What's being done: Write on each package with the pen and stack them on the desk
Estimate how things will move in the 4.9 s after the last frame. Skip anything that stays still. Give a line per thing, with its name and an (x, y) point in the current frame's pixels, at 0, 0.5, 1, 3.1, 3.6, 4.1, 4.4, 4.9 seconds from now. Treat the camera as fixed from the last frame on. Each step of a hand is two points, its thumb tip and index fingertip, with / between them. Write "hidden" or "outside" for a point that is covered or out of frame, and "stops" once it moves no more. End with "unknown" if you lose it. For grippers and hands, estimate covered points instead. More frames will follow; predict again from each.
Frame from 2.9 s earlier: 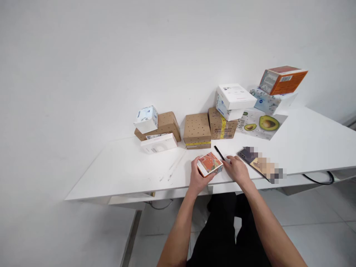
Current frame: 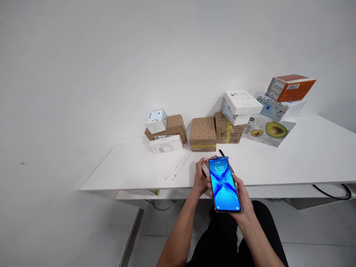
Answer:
small orange and white box: (207, 168) (214, 167) (193, 167) (167, 152) stops
smartphone with patterned case: (224, 185) (266, 163) (274, 170) stops
dotted brown cardboard box with yellow tape: (203, 133) (203, 133) (203, 133) (208, 174) (209, 175) (205, 171) stops
left hand: (215, 174)/(203, 159) (218, 177)/(204, 159) (194, 175)/(186, 161) (176, 167)/(183, 166) unknown
right hand: (230, 174)/(215, 173) (260, 166)/(267, 159) (253, 164)/(252, 160) (239, 168)/(236, 167) (243, 176)/(234, 173) (235, 178)/(228, 171) (231, 182)/(227, 174) (230, 183)/(227, 174)

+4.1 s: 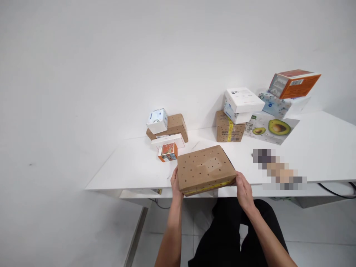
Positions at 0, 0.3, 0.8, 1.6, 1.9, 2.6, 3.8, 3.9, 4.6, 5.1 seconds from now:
black pen: hidden hidden hidden hidden hidden hidden (231, 141) (228, 143) (224, 147) (223, 148)
dotted brown cardboard box with yellow tape: (206, 171) (206, 170) (206, 170) (206, 172) (205, 162) stops
left hand: (180, 169)/(180, 166) (180, 171)/(180, 166) (181, 171)/(180, 166) (178, 171)/(183, 168) (169, 167)/(178, 161) (181, 171)/(179, 160) (205, 149)/(205, 143) stops
right hand: (237, 177)/(229, 170) (233, 181)/(228, 173) (231, 182)/(229, 173) (236, 177)/(234, 166) (237, 169)/(233, 159) (233, 166)/(230, 164) (222, 146)/(218, 150) (217, 148)/(215, 153) (212, 153)/(217, 165) (212, 154)/(216, 164)

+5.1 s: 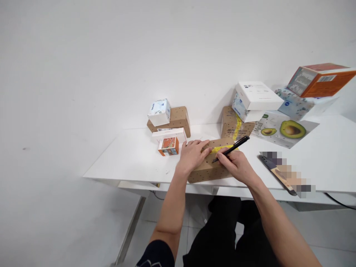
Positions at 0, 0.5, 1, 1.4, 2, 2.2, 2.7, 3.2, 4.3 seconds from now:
black pen: (231, 149) (258, 149) (245, 167) (240, 173) stops
smartphone with patterned case: (284, 173) (284, 173) (284, 173) (284, 173) (278, 171) (280, 177) (249, 212) (222, 204) (224, 194)
dotted brown cardboard box with yellow tape: (210, 162) (213, 162) (215, 161) (215, 161) (214, 160) (214, 159) (214, 159) (215, 152) (216, 148)
right hand: (218, 154)/(221, 166) (241, 147)/(235, 150) (246, 163)/(240, 154) (249, 162)/(247, 153) (269, 174)/(276, 167) (276, 180)/(282, 172) (260, 196)/(235, 187) (231, 182)/(206, 181) (232, 178)/(211, 171)

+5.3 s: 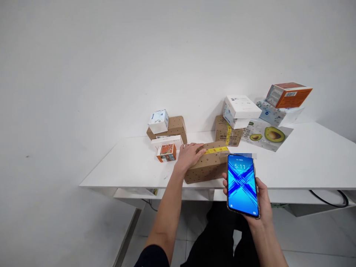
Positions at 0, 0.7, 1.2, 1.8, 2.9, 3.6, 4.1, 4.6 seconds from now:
smartphone with patterned case: (243, 185) (260, 166) (259, 167) (261, 171) stops
dotted brown cardboard box with yellow tape: (208, 162) (208, 162) (209, 161) (208, 162) (207, 166) (199, 145) (205, 138) (198, 132)
left hand: (205, 149)/(204, 145) (206, 149)/(204, 145) (205, 149)/(204, 145) (204, 149)/(207, 147) (209, 178)/(206, 150) (204, 143)/(191, 134) (210, 146)/(207, 135) (200, 137)/(203, 128)
right hand: (253, 176)/(232, 168) (256, 170)/(260, 165) (251, 169)/(257, 162) (238, 166)/(236, 166) stops

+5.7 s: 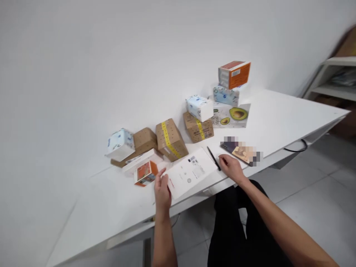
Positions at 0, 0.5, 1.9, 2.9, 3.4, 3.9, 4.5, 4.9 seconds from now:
black pen: (214, 158) (214, 158) (214, 158) (214, 158) (207, 156) (214, 160) (215, 158) (216, 157)
flat white box with printed label: (188, 174) (190, 177) (191, 174) (189, 174) (189, 173) (174, 179) (187, 166) (184, 161)
left hand: (167, 173)/(165, 169) (172, 182)/(167, 179) (175, 187)/(169, 185) (175, 188)/(167, 186) (179, 185)/(169, 184) (170, 187)/(156, 183) (188, 175)/(172, 164) (183, 179)/(171, 168)
right hand: (221, 159)/(217, 158) (221, 160)/(219, 159) (213, 172)/(210, 166) (214, 170)/(210, 167) (211, 161)/(208, 153) (219, 160)/(213, 160) stops

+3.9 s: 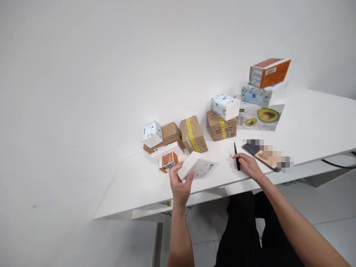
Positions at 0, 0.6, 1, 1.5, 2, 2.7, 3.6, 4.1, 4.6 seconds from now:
black pen: (236, 156) (237, 154) (238, 153) (243, 155) (244, 155) (232, 143) (222, 145) (224, 144) (232, 145)
flat white box with printed label: (197, 166) (209, 158) (205, 153) (213, 162) stops
left hand: (192, 173)/(181, 167) (209, 166)/(195, 154) (203, 170)/(193, 159) (206, 173)/(200, 159) (211, 168)/(203, 156) (211, 166)/(205, 157) stops
right hand: (240, 159)/(234, 158) (237, 160)/(233, 157) (238, 159)/(234, 156) (238, 156)/(241, 157) (241, 154)/(239, 151) (222, 145)/(222, 147) (215, 150)/(217, 155) (217, 148)/(219, 154) (230, 153)/(235, 156)

